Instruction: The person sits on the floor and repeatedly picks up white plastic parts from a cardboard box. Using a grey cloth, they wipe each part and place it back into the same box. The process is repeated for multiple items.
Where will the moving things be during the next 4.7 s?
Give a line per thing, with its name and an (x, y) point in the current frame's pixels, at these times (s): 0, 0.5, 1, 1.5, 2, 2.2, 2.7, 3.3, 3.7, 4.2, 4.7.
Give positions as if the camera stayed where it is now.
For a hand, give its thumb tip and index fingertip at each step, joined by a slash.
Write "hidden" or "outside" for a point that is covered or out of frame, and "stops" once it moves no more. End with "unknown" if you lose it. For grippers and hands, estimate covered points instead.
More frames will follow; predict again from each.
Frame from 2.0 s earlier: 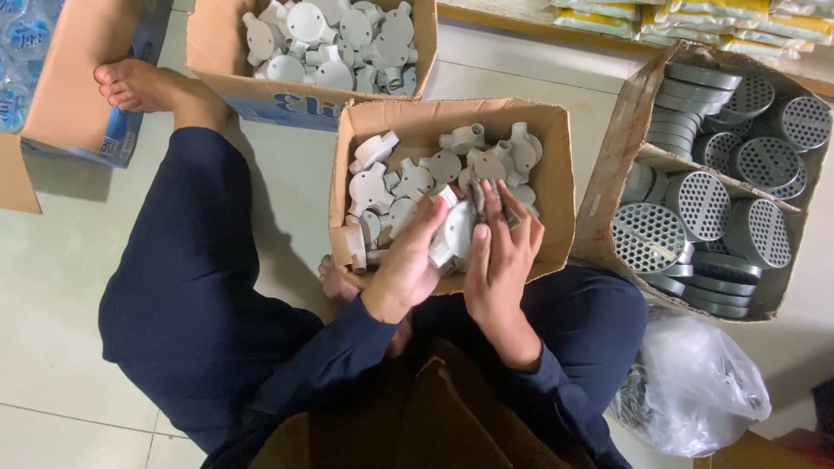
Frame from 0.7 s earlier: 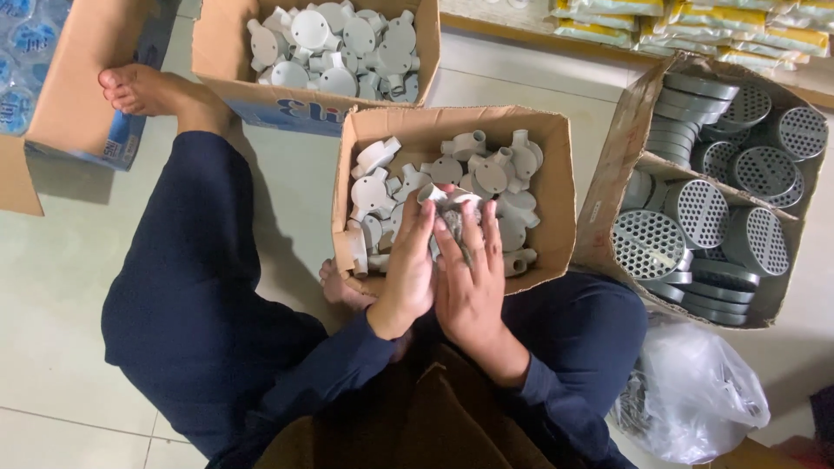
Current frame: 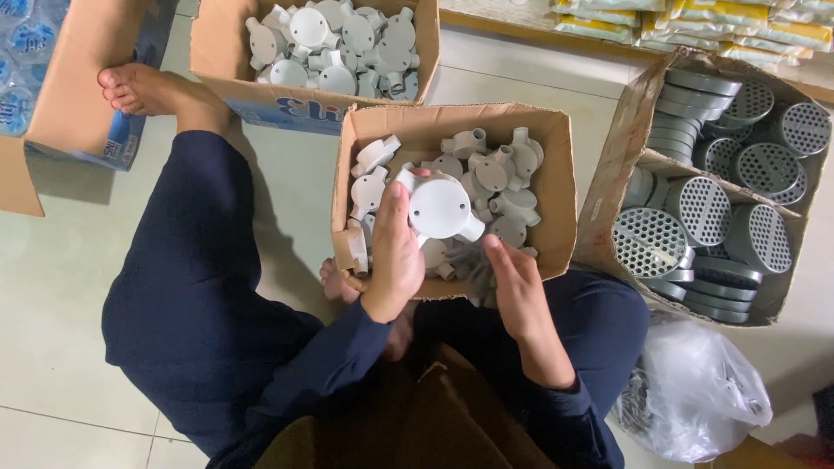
grey cloth: (480, 276) (466, 246) (461, 238) (453, 243) (480, 234) (464, 281) (500, 238) (489, 229) (480, 228) (464, 233) (474, 262)
white plastic junction box: (439, 208) (461, 214) (459, 217) (448, 211) (450, 222) (447, 226) (473, 220) (462, 214) (449, 215) (445, 209) (476, 216)
left hand: (391, 190)/(428, 175) (433, 186)/(455, 188) (449, 197)/(468, 186) (413, 196)/(446, 180) (456, 221)/(450, 187) (454, 220)/(456, 183) (478, 235)/(472, 198) (465, 219)/(457, 191) (456, 222)/(450, 198) (457, 214)/(432, 191) (470, 208)/(449, 176)
right hand: (501, 242)/(483, 252) (440, 261)/(454, 227) (444, 270)/(455, 212) (444, 263)/(453, 232) (480, 239)/(484, 211) (484, 231)/(457, 228) (523, 215)/(512, 203) (469, 244)/(477, 213) (464, 239)/(454, 213) (458, 252)/(455, 226) (511, 229)/(508, 191)

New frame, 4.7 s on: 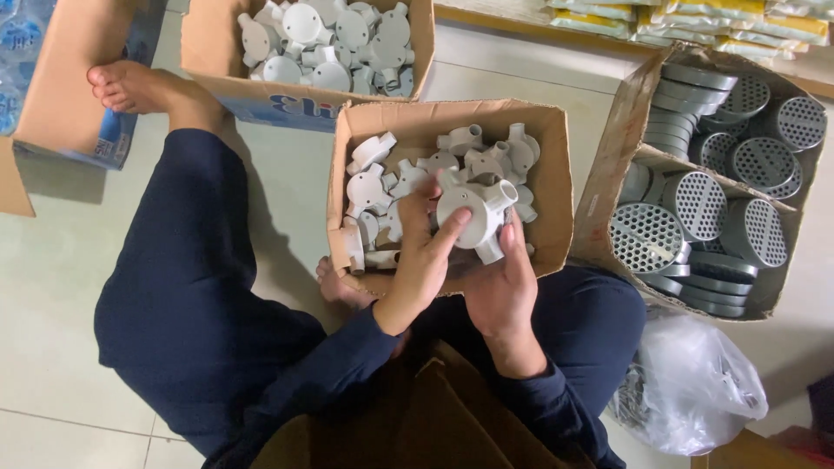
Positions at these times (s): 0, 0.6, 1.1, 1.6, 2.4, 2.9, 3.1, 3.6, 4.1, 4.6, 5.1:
grey cloth: (469, 261) (450, 228) (466, 264) (497, 199) (485, 205) (482, 224) (478, 231) (500, 220) (479, 236) (424, 225) (457, 233)
white plastic junction box: (469, 215) (452, 205) (450, 226) (461, 227) (453, 221) (448, 224) (427, 183) outside stops
left hand: (463, 207)/(442, 175) (419, 193)/(438, 188) (467, 223)/(446, 193) (474, 233)/(467, 201) (465, 238)/(442, 193) (452, 221)/(452, 209) (435, 189)/(406, 175) (447, 165)/(443, 159) (453, 239)/(449, 238) (412, 197)/(431, 195) (446, 219)/(448, 201)
right hand: (505, 227)/(502, 188) (428, 252)/(432, 216) (494, 228)/(467, 209) (509, 216)/(502, 202) (481, 215)/(487, 188) (476, 236)/(482, 221) (488, 229)/(484, 238) (519, 197)/(492, 191) (522, 203)/(518, 193) (442, 289)/(449, 238) (480, 212)/(450, 201)

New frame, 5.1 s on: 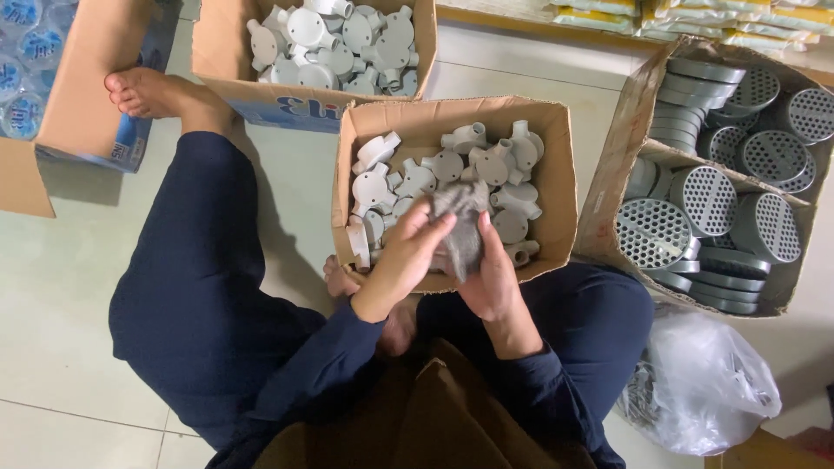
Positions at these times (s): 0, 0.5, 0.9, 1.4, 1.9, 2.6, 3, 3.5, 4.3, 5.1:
grey cloth: (460, 224) (557, 219) (549, 221) (511, 197) (442, 216) (511, 220) (464, 181) (476, 189) (478, 202) (461, 196)
white plastic junction box: (490, 167) (490, 167) (494, 161) (487, 200) (446, 202) (438, 198) (444, 227) (448, 218) (455, 218) (437, 220)
left hand: (449, 209)/(452, 192) (464, 181)/(450, 167) (520, 162)/(485, 151) (490, 167)/(504, 167) (429, 185)/(453, 178) (394, 178)/(424, 165) (419, 190)/(447, 173) (432, 186)/(458, 195) (443, 186)/(438, 169) (437, 185)/(455, 183)
right hand: (483, 202)/(454, 193) (561, 207)/(552, 207) (591, 197)/(541, 193) (518, 206)/(527, 183) (421, 250)/(418, 208) (526, 223)/(524, 190) (461, 206)/(455, 168) (483, 215)/(479, 177) (478, 229)/(495, 182) (450, 236)/(447, 204)

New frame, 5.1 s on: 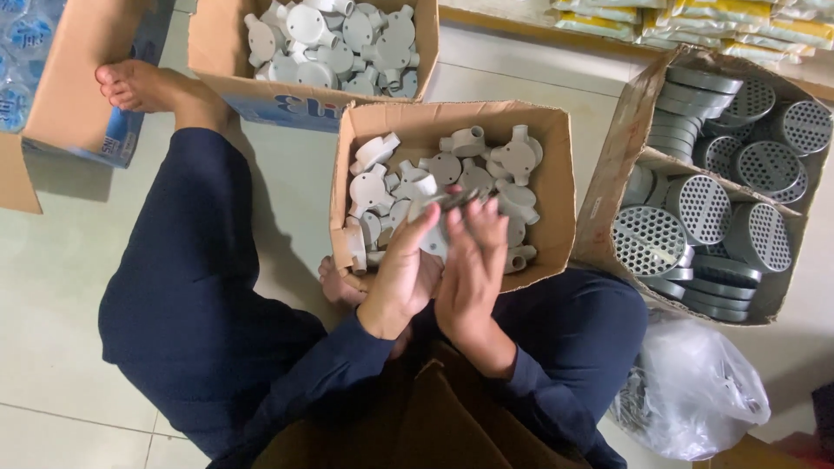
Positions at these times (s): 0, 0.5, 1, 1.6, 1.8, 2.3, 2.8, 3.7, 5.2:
grey cloth: (463, 206) (486, 247) (494, 244) (542, 229) (490, 217) (462, 243) (496, 233) (579, 222) (453, 226)
white plastic junction box: (437, 228) (454, 218) (467, 210) (438, 187) (454, 209) (438, 190) (275, 50) (253, 57) (253, 57)
white plastic junction box: (464, 219) (464, 219) (464, 219) (464, 219) (464, 219) (464, 219) (464, 219) (468, 216) (436, 234)
left hand: (439, 195)/(457, 193) (438, 200)/(454, 189) (463, 226)/(461, 190) (445, 209)/(433, 178) (457, 219)/(456, 190) (435, 205)/(432, 184) (399, 92)/(363, 64) (479, 231)/(473, 207) (432, 192)/(463, 189)
right hand: (451, 246)/(448, 214) (485, 230)/(501, 184) (510, 224)/(515, 187) (552, 241)/(561, 205) (477, 241)/(483, 206) (468, 247)/(470, 216) (509, 222)/(501, 201) (618, 215)/(579, 209) (445, 249)/(445, 212)

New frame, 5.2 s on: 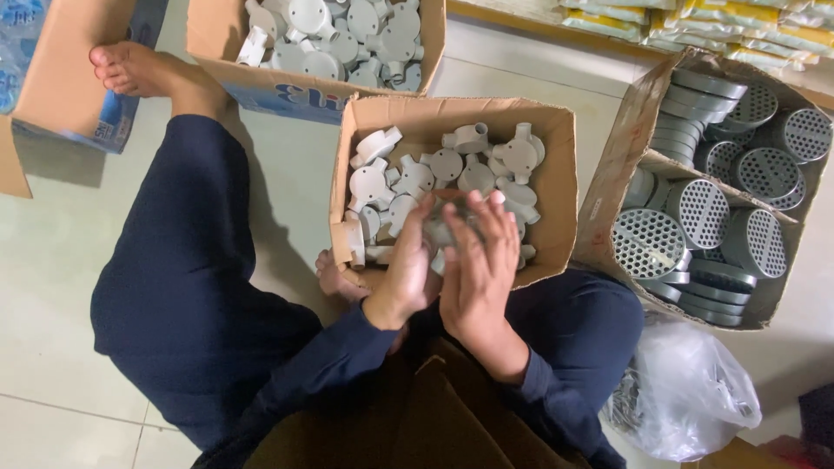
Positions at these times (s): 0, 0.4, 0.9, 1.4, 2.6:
grey cloth: (459, 224) (463, 234) (521, 211) (496, 217) (493, 209)
white plastic junction box: (440, 232) (450, 216) (450, 230) (452, 226) (450, 237)
left hand: (438, 189)/(469, 187) (409, 190)/(448, 186) (449, 204)/(440, 193) (443, 204)/(447, 202) (424, 181)/(468, 196)
right hand: (450, 247)/(451, 210) (461, 259)/(462, 233) (539, 203)/(524, 188) (511, 208)/(498, 191) (473, 228)/(474, 198)

